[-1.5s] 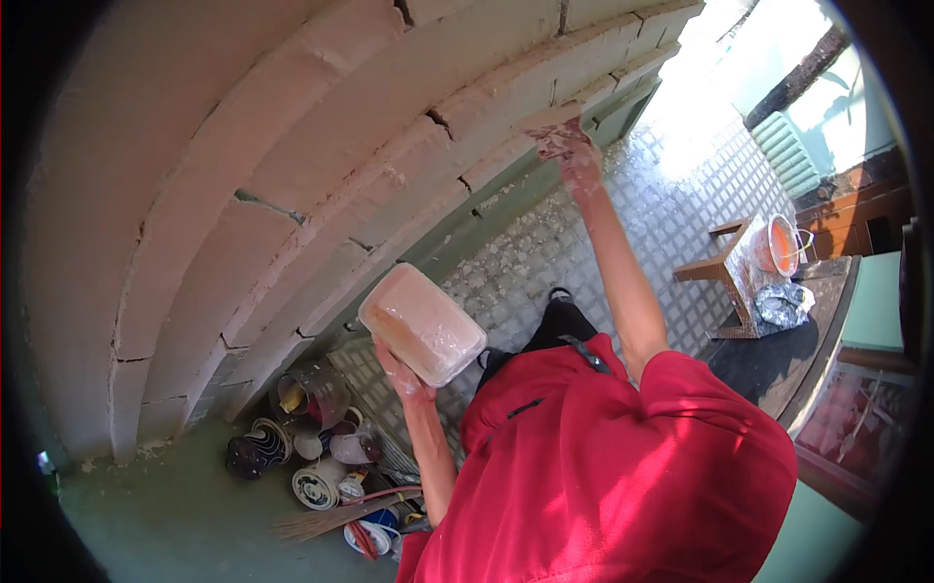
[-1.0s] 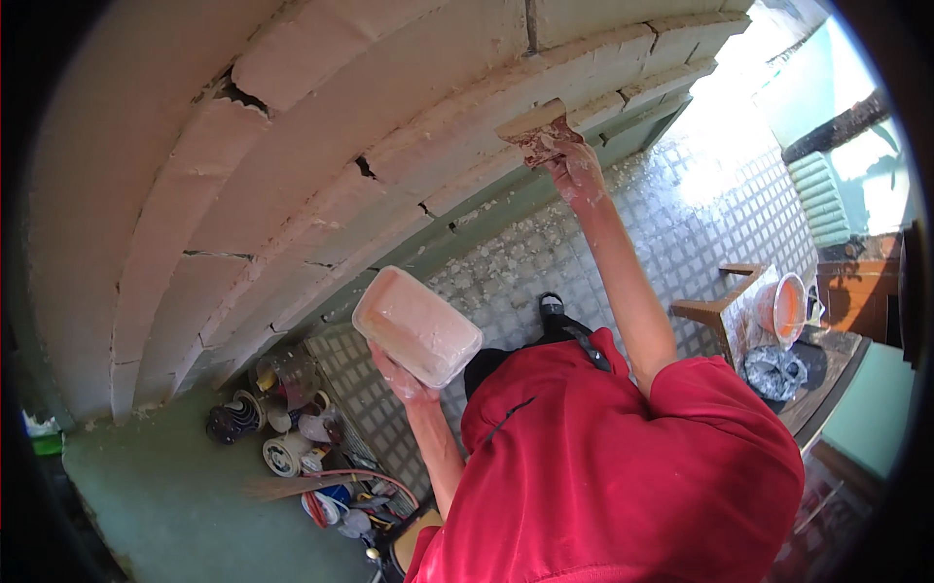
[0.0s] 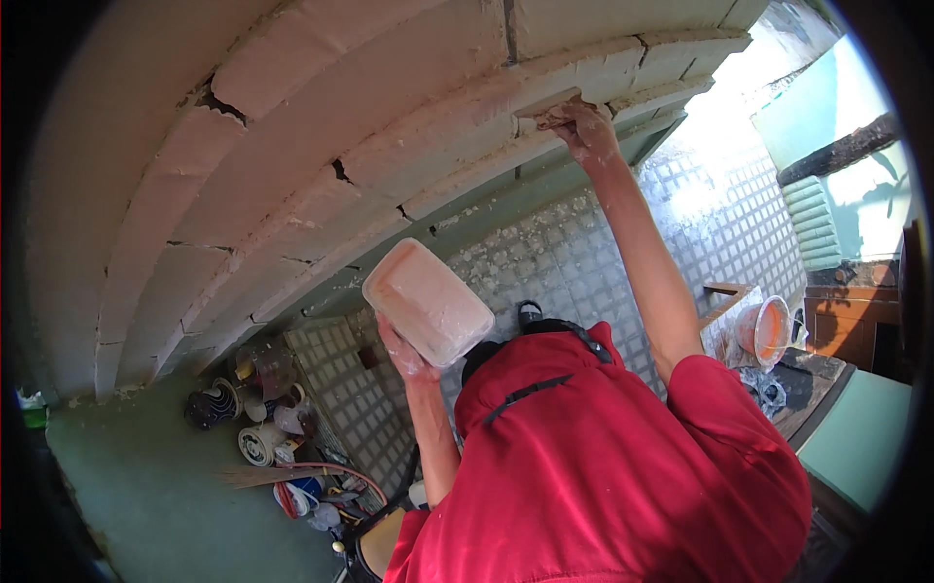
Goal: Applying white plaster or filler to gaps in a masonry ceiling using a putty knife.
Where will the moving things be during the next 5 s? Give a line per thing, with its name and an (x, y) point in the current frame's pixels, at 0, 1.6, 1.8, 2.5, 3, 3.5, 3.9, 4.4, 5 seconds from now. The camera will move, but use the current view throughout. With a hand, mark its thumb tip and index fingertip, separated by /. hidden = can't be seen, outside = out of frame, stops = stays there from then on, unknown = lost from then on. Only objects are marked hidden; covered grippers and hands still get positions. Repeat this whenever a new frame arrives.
rectangular plastic tub of plaster: (428, 303) (420, 313) (409, 323) (400, 319) (395, 316) (383, 329) (371, 338) (387, 338) (400, 336)
plaster-covered red putty knife: (547, 111) (561, 94) (520, 109) (472, 113) (471, 117) (473, 127) (480, 119) (495, 118) (511, 146)
left hand: (377, 314)/(396, 285) (371, 324)/(387, 295) (362, 336)/(378, 305) (350, 331)/(369, 301) (346, 327)/(365, 297) (335, 336)/(356, 307) (325, 348)/(344, 318) (338, 346)/(358, 319) (352, 344)/(371, 315)
right hand: (554, 103)/(552, 98) (555, 113)/(557, 84) (524, 137)/(519, 102) (469, 151)/(467, 108) (475, 156)/(469, 113) (471, 153)/(459, 126) (480, 152)/(471, 123) (497, 144)/(485, 120) (509, 164)/(501, 141)

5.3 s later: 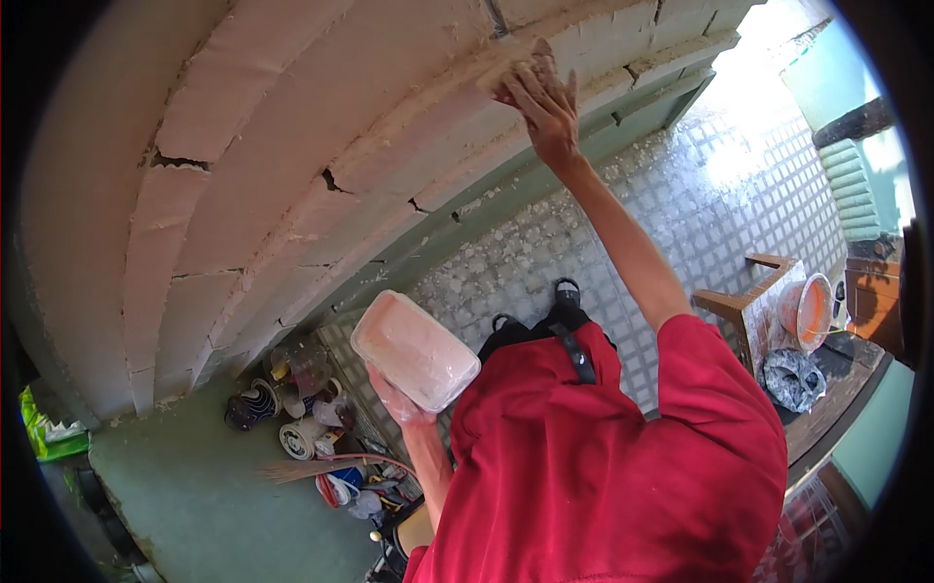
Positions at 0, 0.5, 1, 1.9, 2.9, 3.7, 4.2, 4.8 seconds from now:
rectangular plastic tub of plaster: (414, 350) (432, 336) (436, 335) (444, 332) hidden (414, 325) (464, 291) (557, 270)
plaster-covered red putty knife: (521, 73) (531, 63) (552, 57) (580, 65) (508, 95) (486, 223) (608, 163) (591, 72)
left hand: (366, 362)/(385, 331) (382, 347)/(403, 315) unknown
right hand: (521, 108)/(509, 80) (534, 94)/(522, 66) (546, 85)/(537, 58) (593, 93)/(588, 59) (518, 126)/(503, 81) (506, 245)/(493, 199) (621, 183)/(617, 152) (596, 73)/(591, 57)

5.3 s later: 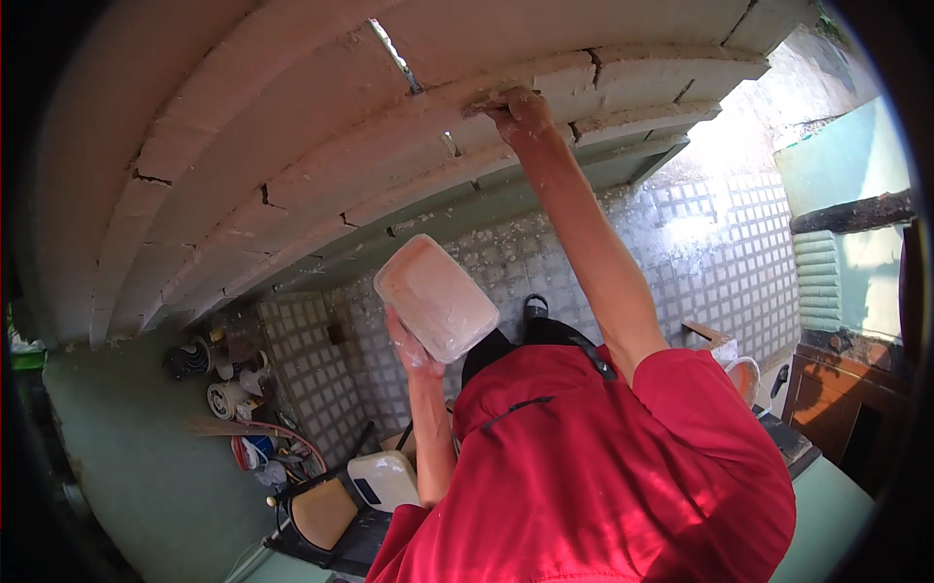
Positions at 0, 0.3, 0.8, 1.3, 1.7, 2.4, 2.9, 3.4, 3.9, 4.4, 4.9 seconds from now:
rectangular plastic tub of plaster: (427, 311) (430, 313) (434, 317) (421, 327) (411, 326) (396, 336) (384, 329) (391, 329) (388, 329) (402, 323) (402, 327)
plaster-covered red putty knife: (496, 101) (490, 111) (539, 127) (566, 95) (471, 127) (505, 106) (518, 127) (494, 135) (524, 125) (543, 117) (555, 126)
right hand: (496, 90)/(501, 91) (494, 100)/(492, 97) (541, 135)/(536, 118) (557, 130)/(565, 94) (477, 160)/(477, 120) (507, 130)/(499, 107) (515, 152)/(504, 129) (497, 163)/(483, 138) (515, 150)/(507, 126) (541, 142)/(532, 118) (554, 146)/(549, 122)

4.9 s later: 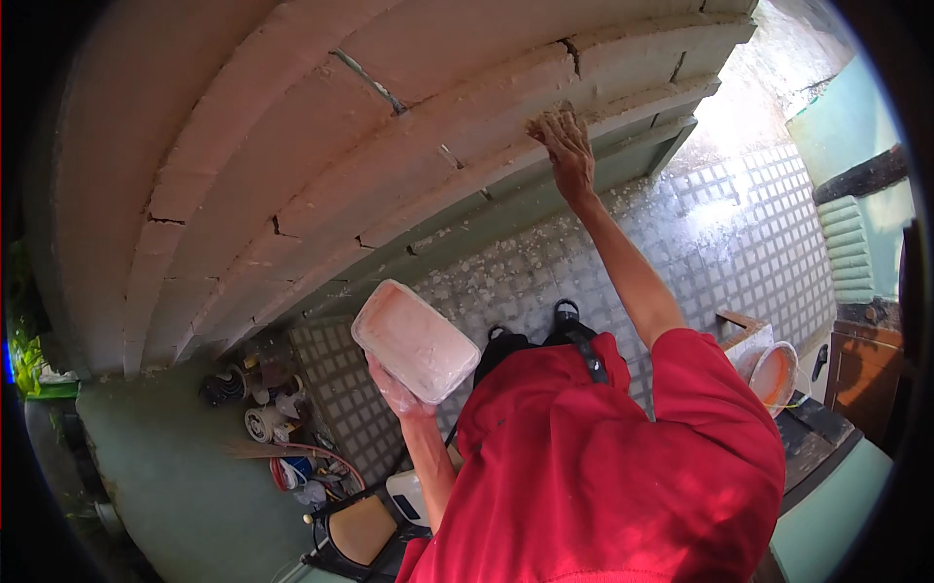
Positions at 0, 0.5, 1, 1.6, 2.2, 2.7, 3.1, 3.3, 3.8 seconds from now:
rectangular plastic tub of plaster: (414, 341) (417, 339) (424, 339) (418, 343) (409, 325) (401, 319) (385, 313) (385, 307) (388, 318)
plaster-covered red putty knife: (550, 124) (554, 116) (559, 110) (553, 73) (574, 76) (570, 80) (473, 123) (457, 141) (541, 100)
left hand: (367, 353)/(383, 319) (368, 348)/(386, 313) (374, 347)/(392, 315) (367, 350)/(386, 317) (361, 333)/(379, 302) (357, 324)/(375, 296) (339, 316)/(360, 289) (338, 311)/(361, 284) (343, 321)/(363, 296)
right hand: (553, 144)/(542, 122) (551, 138)/(542, 114) (559, 131)/(551, 105) (548, 96)/(542, 72) (573, 106)/(568, 75) (566, 111)/(565, 77) (485, 157)/(472, 119) (477, 165)/(458, 128) (528, 125)/(539, 91)

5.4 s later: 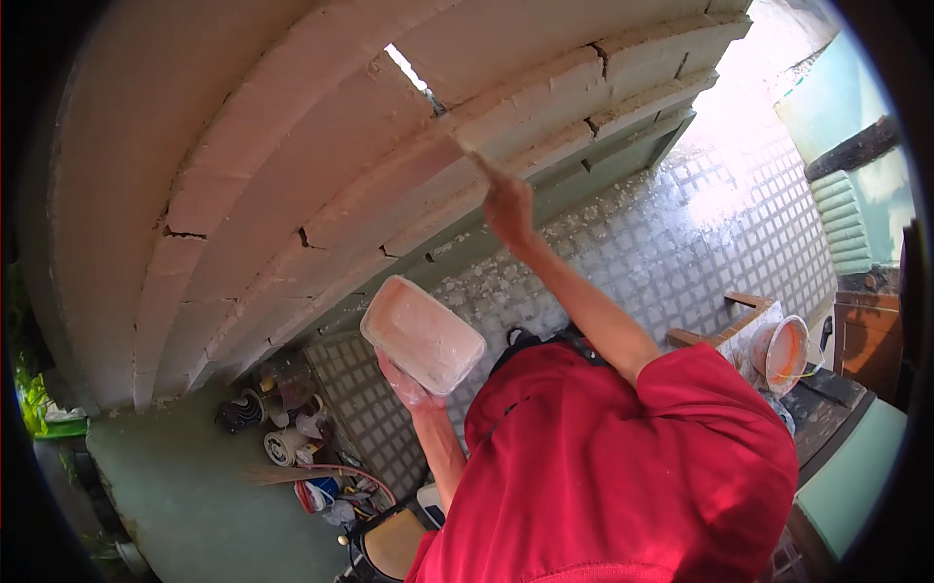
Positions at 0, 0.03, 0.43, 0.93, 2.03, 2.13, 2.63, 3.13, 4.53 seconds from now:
rectangular plastic tub of plaster: (422, 335) (420, 335) (415, 331) (413, 334) (424, 324) (429, 325) (450, 308) (502, 279) (659, 190)
plaster-covered red putty knife: (467, 147) (477, 143) (478, 155) (499, 145) (608, 94) (595, 85) (601, 84) (603, 162) (663, 179)
left hand: (376, 347)/(394, 317) (374, 348)/(392, 317) (369, 340)/(386, 311) (367, 341)/(385, 311) (377, 332)/(397, 305) (382, 330)/(404, 303) (398, 314)/(423, 287) (446, 275)/(478, 255) (618, 179)/(629, 164)
right hand: (496, 188)/(480, 152) (507, 183)/(493, 145) (495, 180)/(480, 145) (493, 169)/(501, 131) (601, 122)/(599, 102) (596, 120)/(594, 89) (601, 113)/(597, 83) (616, 173)/(604, 149) (670, 169)/(656, 148)

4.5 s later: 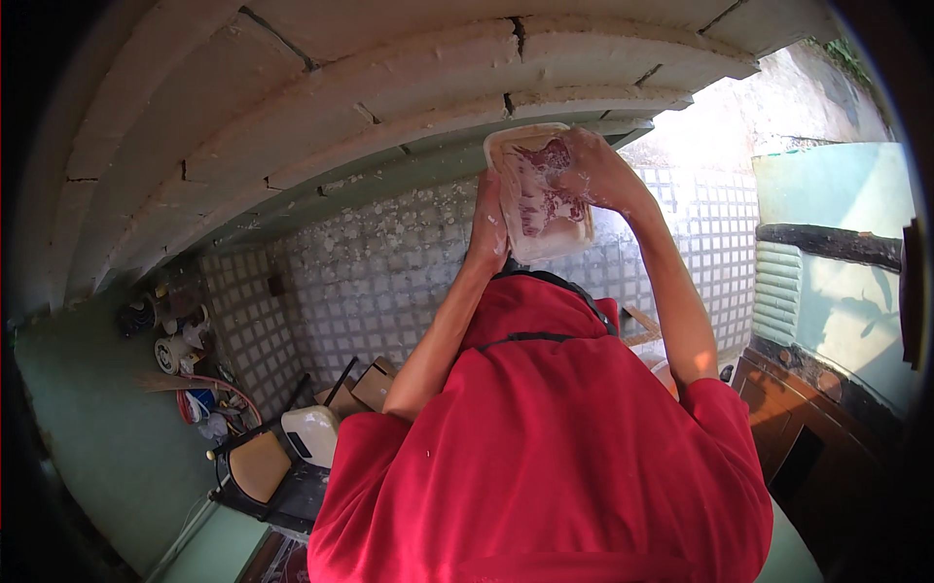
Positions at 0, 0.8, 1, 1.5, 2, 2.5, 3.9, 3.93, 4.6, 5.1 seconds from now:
rectangular plastic tub of plaster: (539, 194) (524, 199) (522, 182) (529, 145) (513, 153) (506, 162) (500, 168) (502, 169) (504, 174) (506, 175)
plaster-covered red putty knife: (541, 185) (525, 198) (532, 175) (564, 108) (560, 75) (567, 51) (646, 54) (647, 55) (682, 63) (687, 59)
left hand: (489, 170)/(517, 156) (477, 173)/(503, 169) (473, 154)/(508, 151) (479, 124)/(505, 117) (466, 141)/(482, 130) (457, 154)/(474, 143) (458, 159)/(471, 147) (459, 159)/(471, 147) (460, 164)/(471, 152) (464, 165)/(474, 152)
right hand: (552, 177)/(551, 149) (541, 194)/(530, 170) (561, 179)/(550, 156) (590, 115)/(578, 105) (573, 75)/(561, 69) (592, 49)/(575, 55) (669, 55)/(654, 55) (673, 58)/(658, 57) (703, 70)/(692, 67) (708, 63)/(698, 61)

